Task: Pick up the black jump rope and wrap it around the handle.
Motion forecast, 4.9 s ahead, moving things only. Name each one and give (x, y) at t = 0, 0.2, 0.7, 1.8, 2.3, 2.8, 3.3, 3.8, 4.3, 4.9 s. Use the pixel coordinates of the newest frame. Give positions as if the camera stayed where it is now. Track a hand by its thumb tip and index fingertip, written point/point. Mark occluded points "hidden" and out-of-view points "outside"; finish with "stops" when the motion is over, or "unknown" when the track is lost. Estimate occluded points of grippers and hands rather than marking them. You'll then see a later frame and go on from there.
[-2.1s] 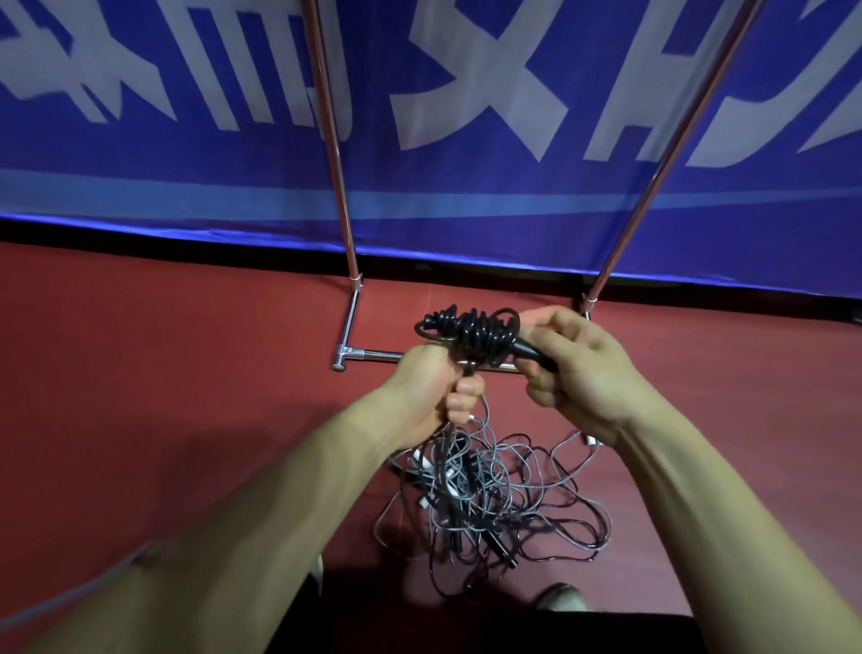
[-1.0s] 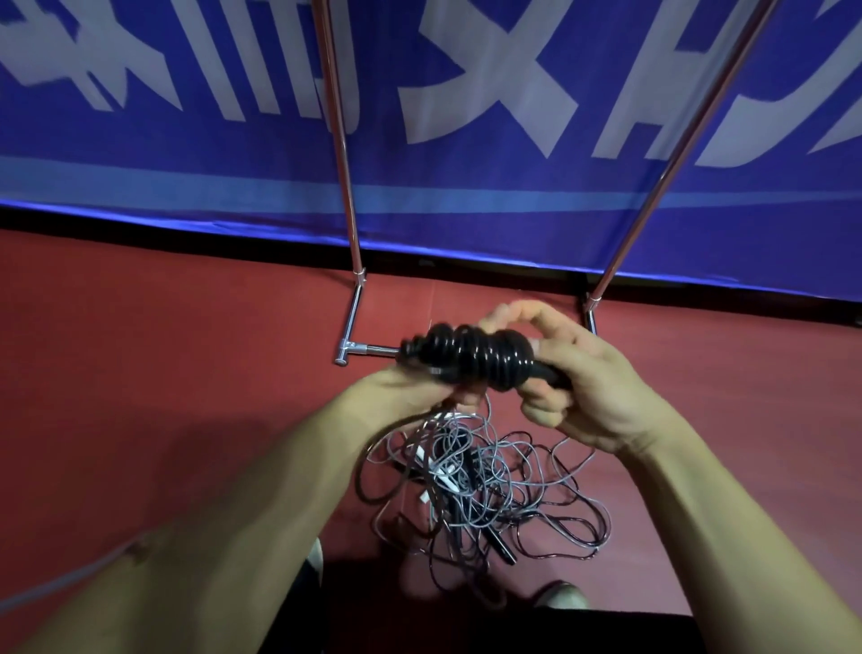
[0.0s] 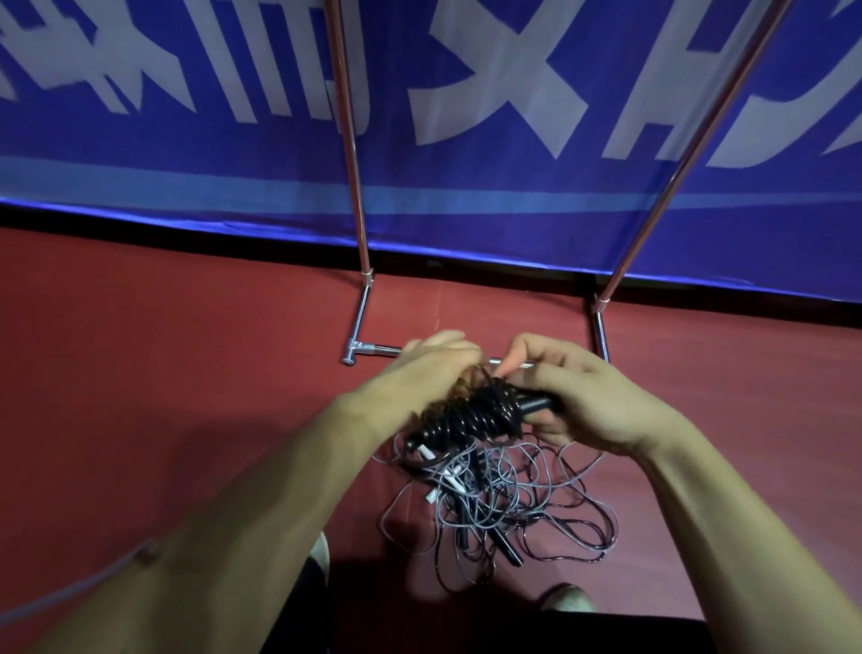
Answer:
black coiled jump rope: (478, 415) (481, 353) (517, 365) (486, 402) (487, 412) (550, 299) (544, 304) (506, 333) (463, 450) (445, 489)
left hand: (482, 379)/(484, 384) (511, 392)/(504, 399) (500, 414)/(471, 418) (508, 371)/(474, 379) (511, 363)/(502, 385) (506, 393)/(514, 395) (433, 357)/(455, 340) (503, 414)/(495, 430) (470, 443)/(458, 426) (452, 295)/(430, 337)
right hand: (505, 376)/(508, 379) (514, 333)/(513, 329) (547, 350)/(523, 344) (506, 376)/(499, 395) (515, 382)/(476, 318) (569, 304)/(583, 323) (560, 314)/(575, 326) (543, 322)/(527, 319) (477, 423)/(470, 407) (465, 433)/(463, 421)

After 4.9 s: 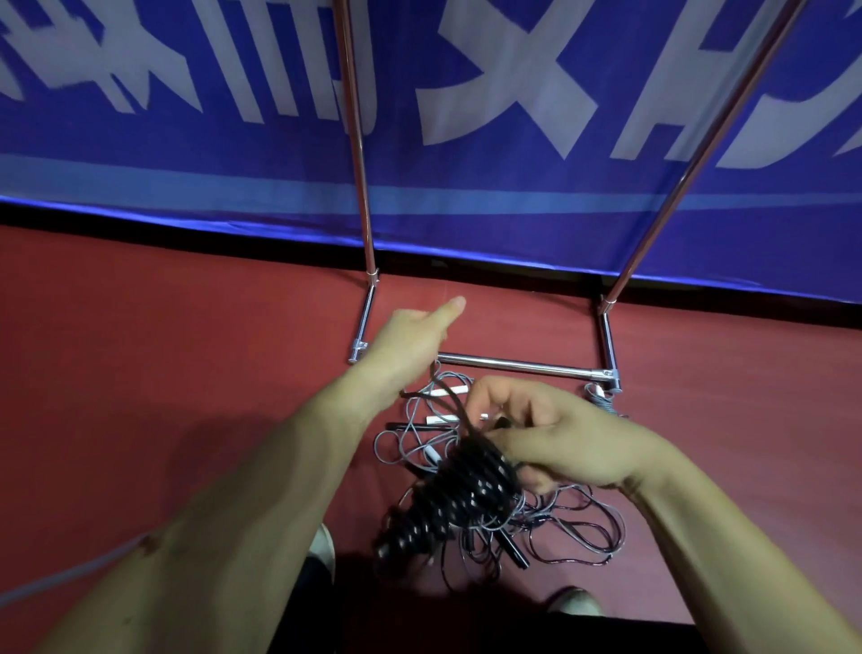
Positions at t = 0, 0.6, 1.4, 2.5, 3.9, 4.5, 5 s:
black coiled jump rope: (458, 495) (504, 358) (472, 414) (486, 406) (498, 345) (503, 346) (509, 347)
left hand: (463, 298)/(441, 341) (426, 361)/(446, 362) (522, 407)/(537, 404) (502, 375)/(472, 402) (503, 309)/(532, 303) (513, 319)/(532, 289) (515, 319)/(536, 293)
right hand: (479, 438)/(477, 427) (533, 344)/(515, 338) (515, 387)/(465, 384) (500, 385)/(509, 386) (540, 324)/(533, 322) (565, 316)/(551, 307) (563, 316)/(554, 305)

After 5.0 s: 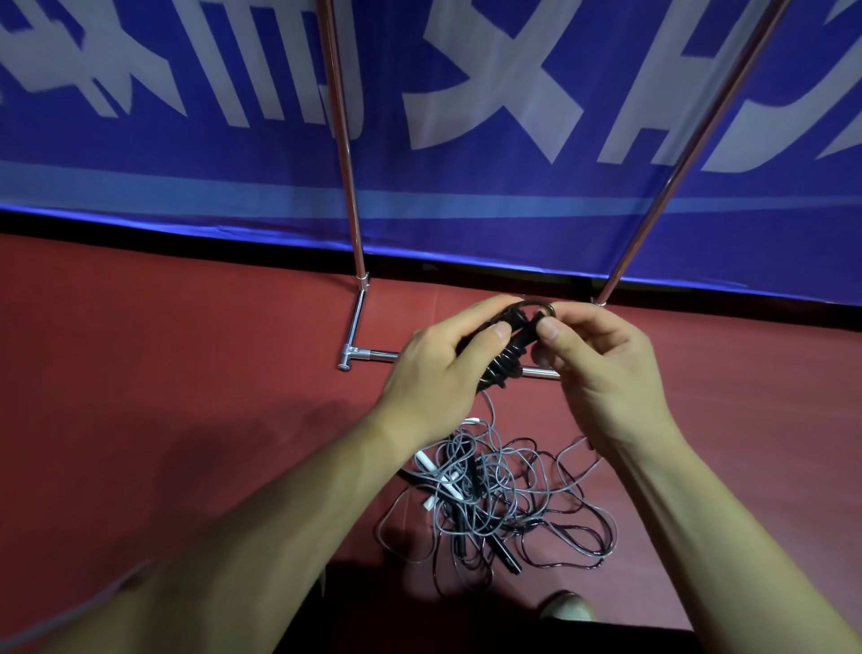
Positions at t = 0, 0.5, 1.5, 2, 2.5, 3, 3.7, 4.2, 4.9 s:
black coiled jump rope: (493, 355) (496, 355) (495, 362) (471, 375) (471, 347) (464, 356) (453, 408) (493, 361) (469, 329)
left hand: (499, 326)/(521, 299) (498, 324)/(521, 301) (500, 329)/(516, 349) (496, 337)/(504, 360) (475, 309)/(480, 343) (473, 325)/(478, 353) (474, 375)/(476, 375) (446, 299)/(462, 329) (462, 313)/(470, 309)
right hand: (545, 324)/(538, 312) (540, 327)/(540, 317) (543, 357)/(551, 335) (514, 368)/(543, 367) (505, 342)/(497, 333) (511, 338)/(507, 358) (462, 443)/(454, 361) (494, 352)/(475, 382) (501, 305)/(454, 330)

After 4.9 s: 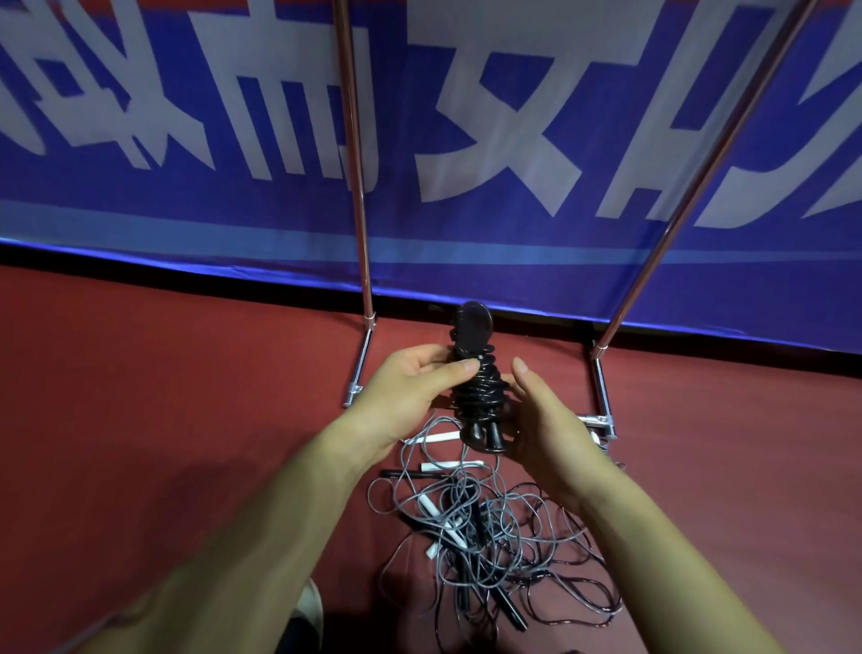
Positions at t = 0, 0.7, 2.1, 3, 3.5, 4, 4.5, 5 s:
black coiled jump rope: (478, 380) (442, 338) (427, 374) (417, 380) (370, 361) (405, 348) (437, 345) (404, 360)
left hand: (471, 365)/(478, 360) (436, 324)/(448, 322) (438, 341)/(437, 354) (415, 340)/(423, 355) (368, 331)/(373, 341) (415, 322)/(417, 332) (458, 334)/(463, 324) (439, 341)/(440, 345)
right hand: (509, 360)/(464, 380) (469, 350)/(462, 315) (461, 399)/(467, 416) (452, 391)/(439, 411) (408, 415)/(408, 425) (459, 353)/(428, 353) (460, 363)/(501, 312) (468, 363)/(464, 358)

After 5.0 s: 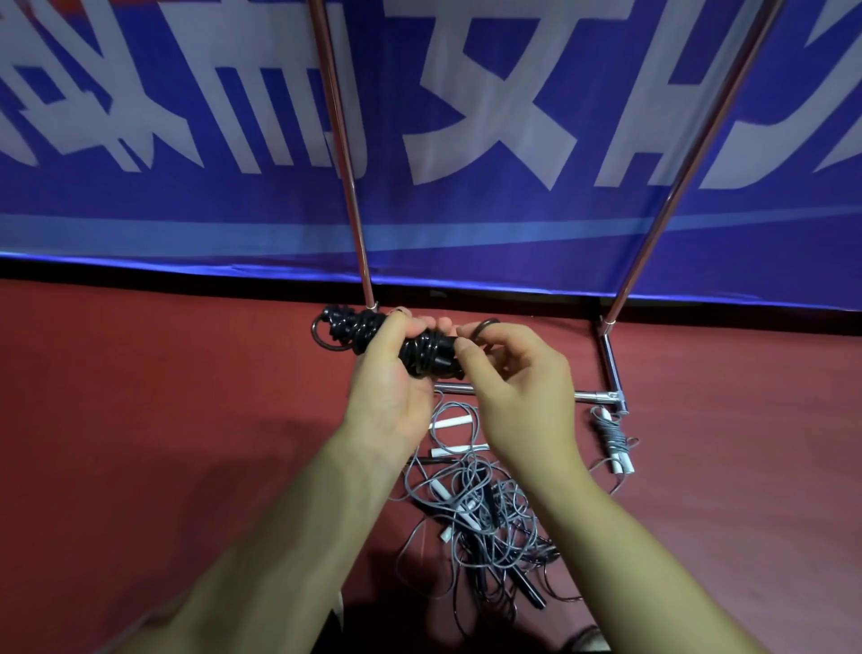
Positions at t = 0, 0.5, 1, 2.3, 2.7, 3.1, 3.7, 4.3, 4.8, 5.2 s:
black coiled jump rope: (395, 342) (384, 338) (359, 339) (388, 334) (390, 331) (412, 333) (426, 348) (425, 358) (428, 369) (419, 367)
left hand: (431, 321)/(429, 324) (414, 310)/(405, 311) (396, 313)/(393, 314) (438, 323)/(427, 327) (445, 322)/(429, 325) (458, 334)/(459, 319) (457, 329)/(471, 344) (456, 343)/(464, 347) (463, 360)/(468, 370) (454, 355)/(451, 361)
right hand: (460, 341)/(456, 336) (466, 365)/(456, 351) (427, 387)/(417, 381) (463, 361)/(447, 348) (461, 361)/(451, 359) (457, 363)/(452, 375) (466, 376)/(470, 346) (451, 401)/(460, 363) (447, 407)/(469, 392) (449, 386)/(447, 390)

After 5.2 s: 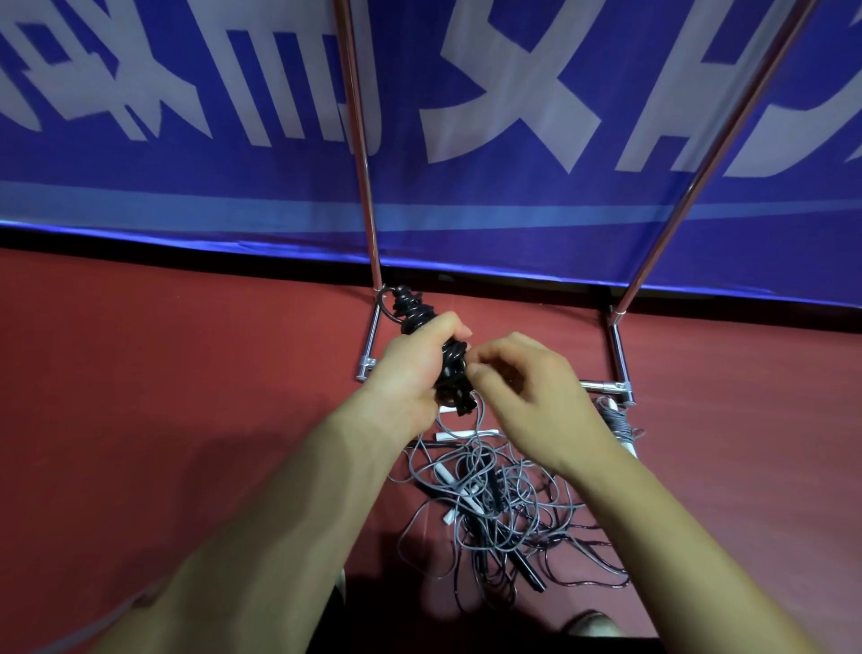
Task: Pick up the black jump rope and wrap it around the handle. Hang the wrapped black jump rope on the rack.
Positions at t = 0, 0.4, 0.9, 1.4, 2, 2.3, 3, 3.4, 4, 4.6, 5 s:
black coiled jump rope: (436, 348) (460, 351) (480, 354) (443, 356) (419, 102) outside outside outside outside hidden hidden
left hand: (472, 337)/(469, 343) (487, 349)/(493, 356) (515, 378)/(517, 369) (494, 337)/(468, 343) (444, 92)/(428, 93) outside outside outside (394, 52)/(410, 46) (429, 469)/(434, 469) (419, 479)/(423, 475)
right hand: (467, 368)/(465, 372) (487, 367)/(497, 378) (524, 334)/(527, 341) (496, 346)/(468, 352) (412, 150)/(405, 112) outside outside outside (374, 7)/outside (472, 467)/(472, 482) (463, 494)/(459, 490)

